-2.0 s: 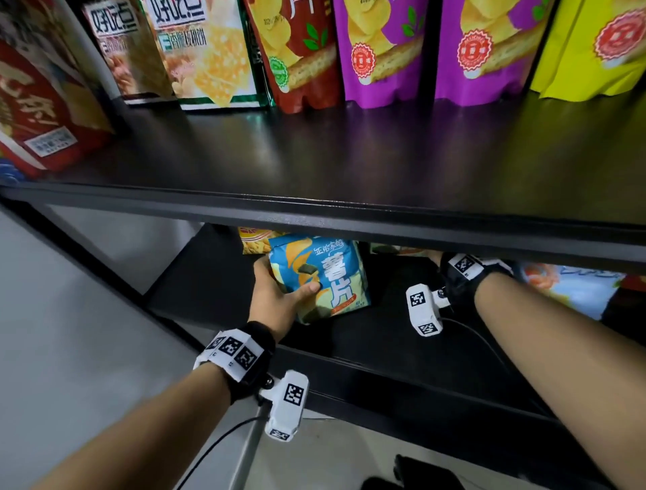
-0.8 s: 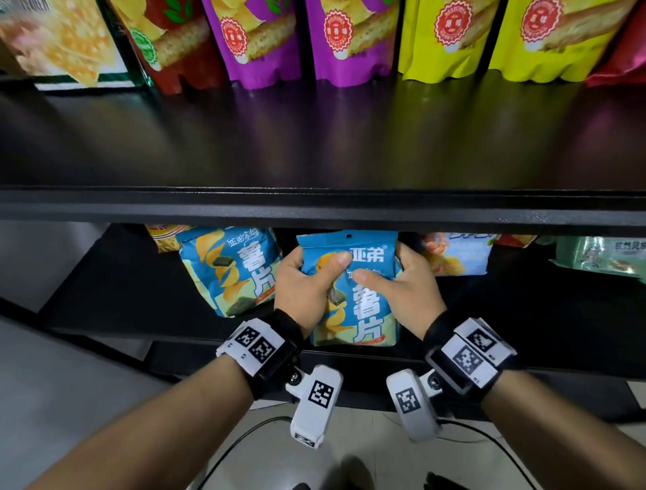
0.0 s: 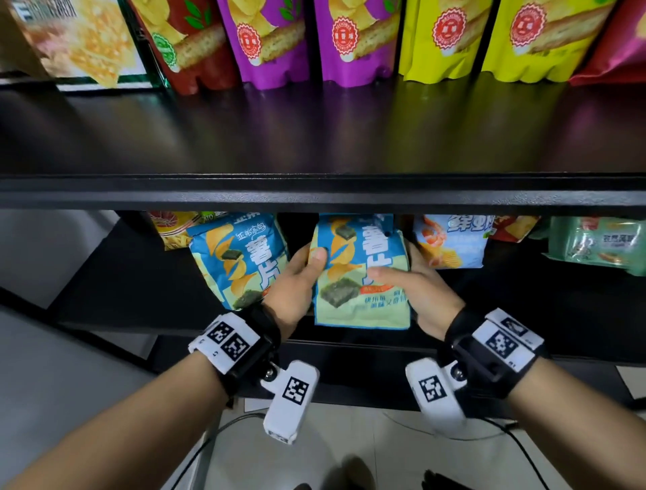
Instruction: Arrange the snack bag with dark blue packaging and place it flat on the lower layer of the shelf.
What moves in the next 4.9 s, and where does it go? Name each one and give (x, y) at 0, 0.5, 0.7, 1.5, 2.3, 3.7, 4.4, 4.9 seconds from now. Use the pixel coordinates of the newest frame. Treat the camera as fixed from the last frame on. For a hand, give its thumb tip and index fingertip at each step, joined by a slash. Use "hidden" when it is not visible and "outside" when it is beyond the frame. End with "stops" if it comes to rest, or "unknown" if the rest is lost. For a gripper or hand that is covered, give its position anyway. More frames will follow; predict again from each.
blue seaweed chip bag: (239, 259) (239, 259) (239, 259) (239, 259) (239, 259) (239, 259) (243, 256) (286, 266)
blue seaweed chip bag: (360, 271) (368, 279) (360, 275) (376, 263) (355, 277) (338, 282) (345, 236) (354, 234)
left hand: (326, 250)/(326, 246) (353, 296)/(341, 241) (357, 281)/(331, 234) (370, 275)/(356, 241) (373, 296)/(337, 230) (315, 274)/(323, 265) (253, 279)/(188, 253) (291, 298)/(253, 257)
right hand: (367, 275)/(375, 241) (392, 232)/(366, 246) (387, 240)/(380, 226) (442, 222)/(361, 254) (363, 303)/(360, 250) (363, 279)/(369, 254) (352, 222)/(360, 220) (364, 215)/(367, 212)

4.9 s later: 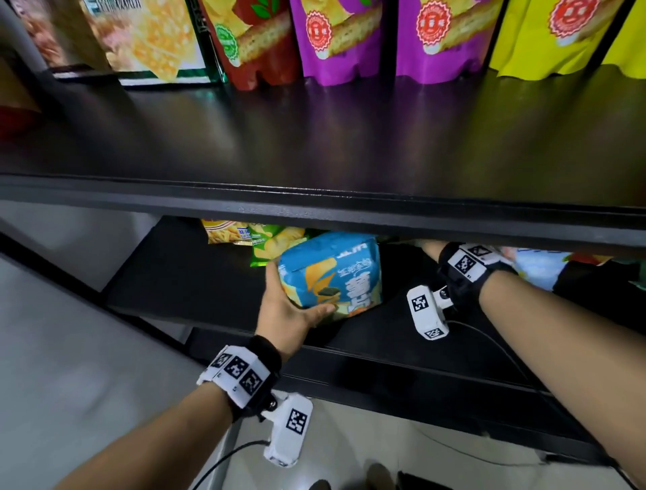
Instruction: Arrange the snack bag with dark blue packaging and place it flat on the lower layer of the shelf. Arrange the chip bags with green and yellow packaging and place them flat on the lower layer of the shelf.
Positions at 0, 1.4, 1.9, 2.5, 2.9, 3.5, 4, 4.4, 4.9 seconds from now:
blue seaweed chip bag: (332, 275) (403, 255) (410, 250) stops
green potato chip bag: (275, 242) (275, 242) (263, 248) (222, 318) (244, 361) (267, 333) (279, 308) (274, 300) (244, 321)
left hand: (333, 307)/(297, 261) (280, 263)/(253, 236) (268, 232)/(259, 221) (292, 271)/(285, 241) (272, 255)/(281, 259) (300, 294)/(291, 278) (308, 349)/(287, 266) (300, 348)/(287, 273) (290, 322)/(289, 272)
right hand: (416, 222)/(418, 218) (416, 239)/(414, 248) (274, 219)/(282, 227) (291, 258)/(294, 248) (318, 242)/(326, 282) (301, 301)/(307, 281) (327, 340)/(327, 293) (330, 329)/(325, 312) (334, 321)/(325, 318)

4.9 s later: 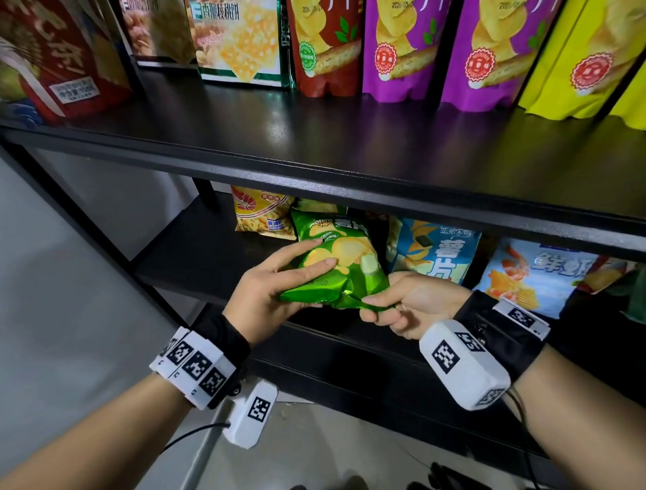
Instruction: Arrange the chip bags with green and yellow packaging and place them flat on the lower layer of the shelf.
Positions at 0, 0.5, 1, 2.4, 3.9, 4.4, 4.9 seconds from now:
green potato chip bag: (336, 261) (340, 269) (343, 294) (307, 276) (267, 249) (268, 252) (265, 247)
green potato chip bag: (318, 206) (318, 206) (318, 206) (318, 206) (323, 230) (332, 236) (342, 243)
left hand: (321, 301)/(328, 256) (314, 252)/(319, 235) (320, 250)/(301, 226) (334, 282)/(323, 253) (265, 239)/(259, 241) (279, 255)/(235, 220) (278, 244)/(225, 217)
right hand: (361, 304)/(352, 301) (374, 247)/(348, 253) (349, 262)/(347, 252) (339, 272)/(324, 242) (324, 222)/(328, 216) unknown

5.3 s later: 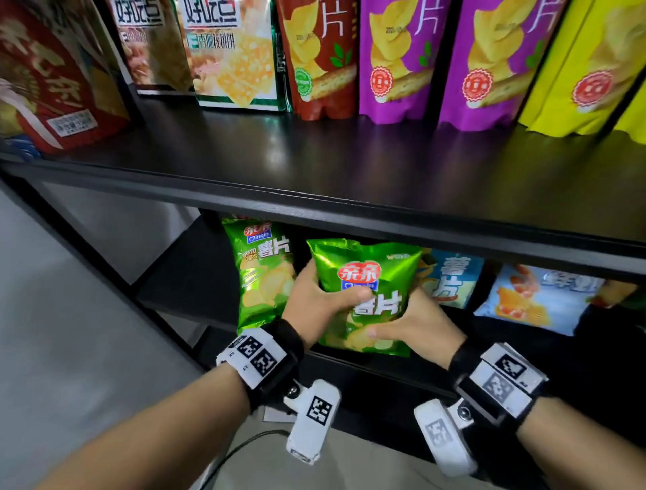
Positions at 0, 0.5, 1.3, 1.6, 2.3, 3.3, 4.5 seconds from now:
green potato chip bag: (364, 296) (374, 317) (372, 290) (377, 317) (380, 312) (421, 287) (345, 304)
left hand: (369, 296)/(350, 259) (353, 260)/(364, 271) (368, 352)/(331, 243) (360, 353)/(369, 275) (382, 311)/(375, 266) (406, 286)/(410, 287) (351, 301)/(349, 280)
right hand: (363, 334)/(364, 290) (403, 251)/(404, 294) (376, 278)/(374, 279) (382, 291)/(363, 306) (396, 274)/(396, 267) (390, 294)/(377, 305) (354, 324)/(348, 298)

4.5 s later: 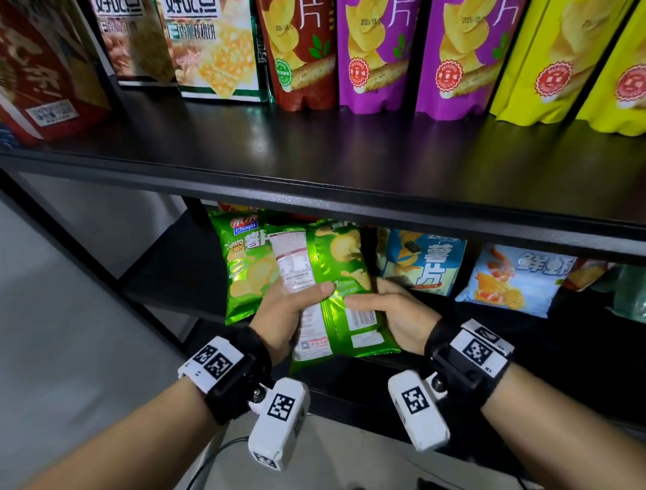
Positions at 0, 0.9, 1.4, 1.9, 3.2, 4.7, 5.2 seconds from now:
green potato chip bag: (248, 263) (248, 263) (254, 263) (265, 261) (332, 231) stops
green potato chip bag: (329, 290) (321, 272) (321, 241) (332, 241) hidden hidden hidden
yellow shrimp stick bag: hidden hidden hidden (225, 228) (248, 229) (266, 286) (258, 263)
left hand: (336, 288)/(334, 268) (321, 282)/(316, 256) (263, 269)/(210, 243) (279, 281)/(247, 241) (226, 229)/(222, 220) (267, 307)/(262, 269) (195, 276)/(196, 240)
right hand: (338, 309)/(334, 286) (322, 299)/(317, 272) (330, 226)/(338, 225) (340, 231)/(328, 236) (255, 219)/(261, 219) (281, 219)/(285, 247) (269, 248)/(263, 251)

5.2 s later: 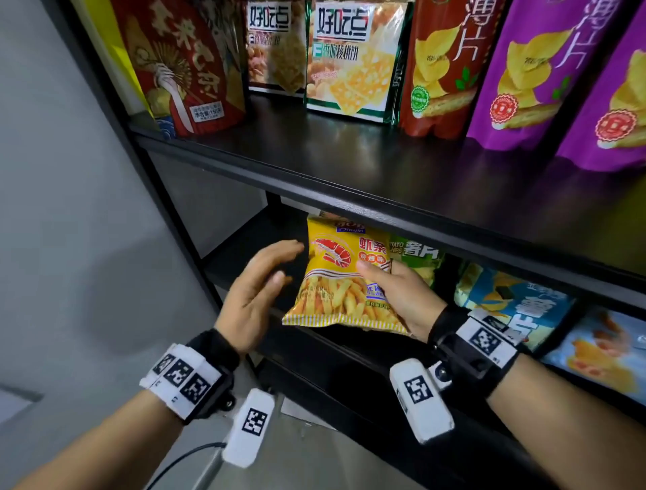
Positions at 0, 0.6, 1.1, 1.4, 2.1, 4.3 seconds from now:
yellow shrimp stick bag: (346, 276) (323, 291) (342, 325) (356, 304) (360, 300) (245, 231)
yellow shrimp stick bag: (341, 223) (341, 223) (341, 223) (341, 223) (341, 223) (322, 240)
left hand: (288, 276)/(295, 243) (319, 293)/(305, 265) (329, 260)/(327, 261) (354, 341)/(338, 285) (297, 307)/(333, 284) (304, 235)/(287, 214)
right hand: (358, 263)/(350, 264) (365, 267)/(338, 257) (350, 270)/(348, 280) (381, 247)/(373, 256) (362, 294)/(358, 281) (325, 231)/(329, 230)

